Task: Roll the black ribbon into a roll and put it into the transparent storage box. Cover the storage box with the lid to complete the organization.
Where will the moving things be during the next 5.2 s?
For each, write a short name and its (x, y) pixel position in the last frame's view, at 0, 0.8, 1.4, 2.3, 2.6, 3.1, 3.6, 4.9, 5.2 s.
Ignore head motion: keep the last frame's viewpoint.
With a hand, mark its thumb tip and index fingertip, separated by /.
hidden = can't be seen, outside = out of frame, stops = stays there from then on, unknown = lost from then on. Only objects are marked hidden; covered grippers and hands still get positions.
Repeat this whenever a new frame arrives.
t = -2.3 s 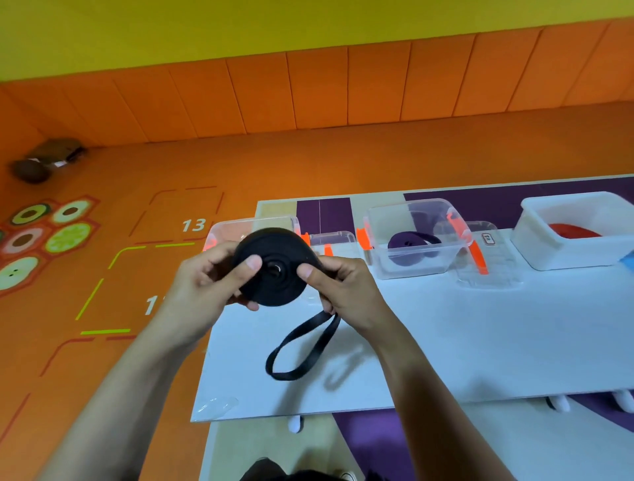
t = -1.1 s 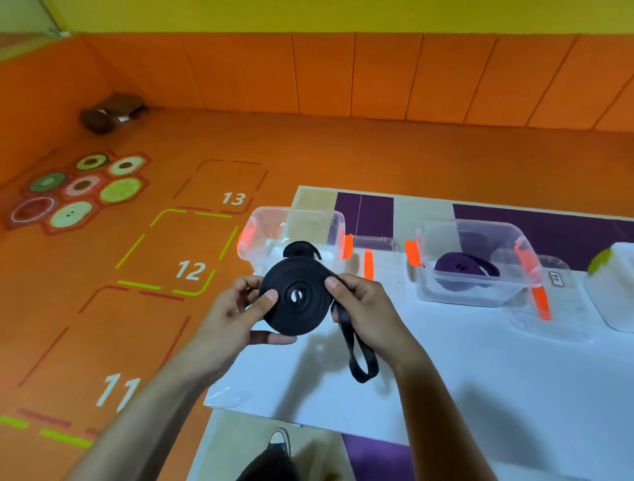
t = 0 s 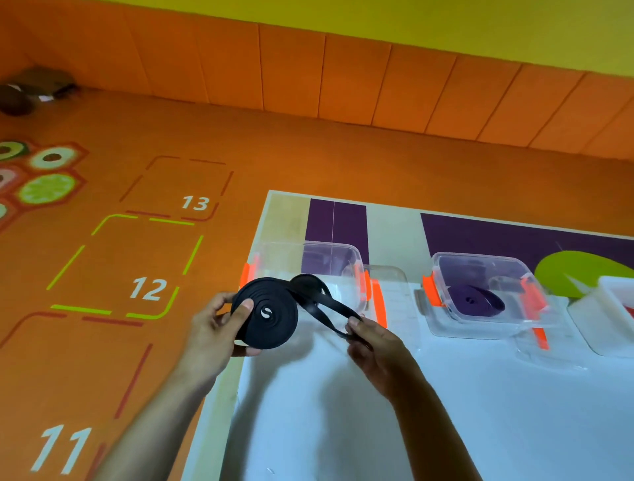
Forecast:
black ribbon roll: (266, 313) (277, 307) (299, 291) (300, 291) (304, 283) (304, 288) stops
clear lid with orange handle: (384, 305) (384, 305) (384, 305) (384, 305) (384, 305) (383, 329) (370, 375) (279, 363) (300, 293)
left hand: (249, 302)/(249, 302) (264, 290)/(266, 292) (294, 277)/(295, 283) (298, 280)/(289, 277) (319, 293)/(320, 287) (318, 340)/(320, 313) (329, 429)/(336, 400) (214, 377)/(209, 345) (244, 295)/(230, 273)
right hand: (349, 323)/(346, 328) (353, 294)/(339, 298) (317, 270)/(318, 283) (312, 281)/(319, 271) (362, 281)/(359, 274) (371, 407)/(373, 378) (355, 420)/(356, 401) (341, 372)/(351, 342) (358, 309)/(367, 286)

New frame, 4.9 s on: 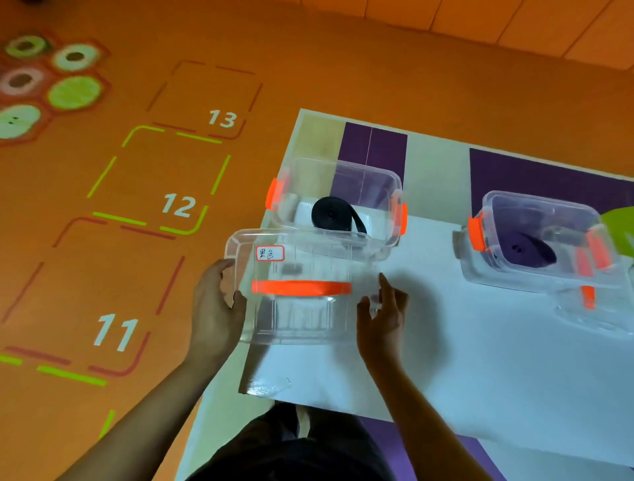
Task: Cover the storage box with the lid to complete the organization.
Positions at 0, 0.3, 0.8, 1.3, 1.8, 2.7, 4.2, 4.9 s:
clear lid with orange handle: (302, 288) (330, 220) (342, 198) (341, 197) (339, 197) (340, 198) (372, 198) (372, 198)
clear lid with orange handle: (590, 294) (590, 294) (590, 294) (590, 294) (590, 294) (590, 294) (590, 294) (613, 341)
left hand: (236, 293)/(232, 262) (269, 214)/(254, 189) (285, 187)/(283, 169) (286, 191)/(276, 177) (279, 199)/(272, 197) (281, 203)/(277, 187) (515, 333)/(519, 312) (590, 351)/(574, 348)
right hand: (365, 303)/(380, 276) (393, 242)/(406, 218) (397, 220)/(405, 199) (394, 224)/(402, 201) (393, 223)/(399, 203) (394, 216)/(403, 203) (579, 337)/(577, 306) (581, 373)/(598, 363)

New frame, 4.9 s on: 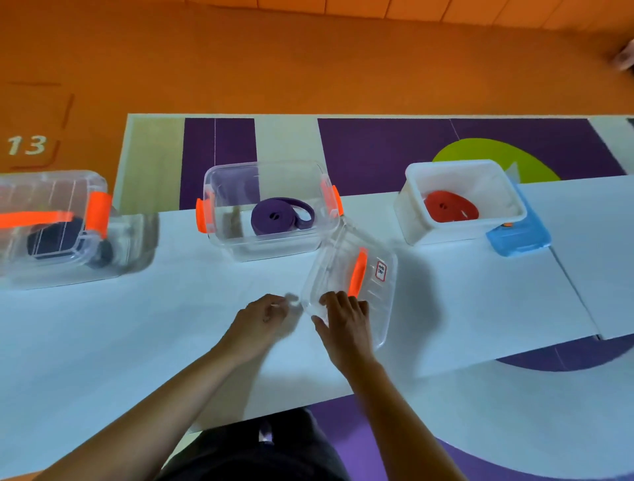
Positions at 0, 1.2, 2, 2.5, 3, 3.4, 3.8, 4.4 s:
clear lid with orange handle: (355, 281) (285, 211) (273, 204) (273, 203) (267, 196) stops
blue lid with orange handle: (520, 228) (520, 228) (520, 228) (520, 228) (520, 228) (520, 228) (520, 228) (532, 210)
left hand: (285, 308)/(289, 306) (220, 215)/(209, 204) (218, 216)/(183, 203) (217, 219)/(208, 202) (262, 247)/(263, 230) (360, 285)/(362, 272) (454, 322)/(443, 311) (489, 285)/(489, 276)
right hand: (318, 323)/(325, 309) (347, 193)/(352, 194) (323, 193)/(337, 196) (327, 196)/(331, 195) (339, 242)/(347, 218) (425, 280)/(427, 256) (508, 306)/(505, 287) (530, 256)/(535, 232)

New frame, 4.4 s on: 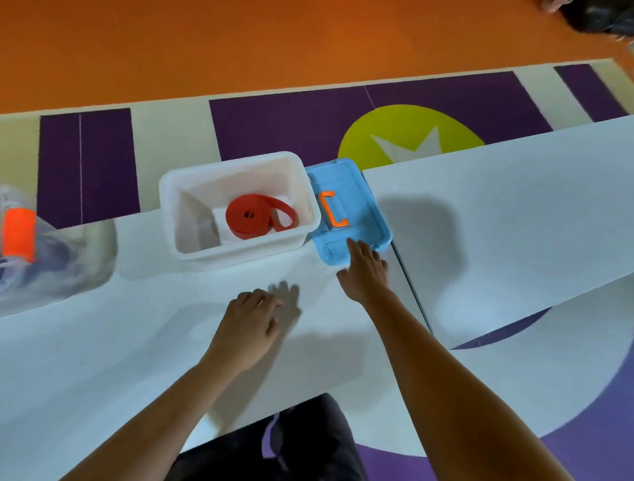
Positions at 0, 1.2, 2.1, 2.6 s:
blue lid with orange handle: (345, 211) (336, 294) (266, 220) (239, 204)
left hand: (269, 323)/(275, 310) (312, 351)/(302, 326) (199, 267)/(195, 237) (163, 243)/(167, 216)
right hand: (342, 271)/(352, 238) (374, 276)/(378, 256) (332, 211)/(338, 192) (296, 202)/(307, 181)

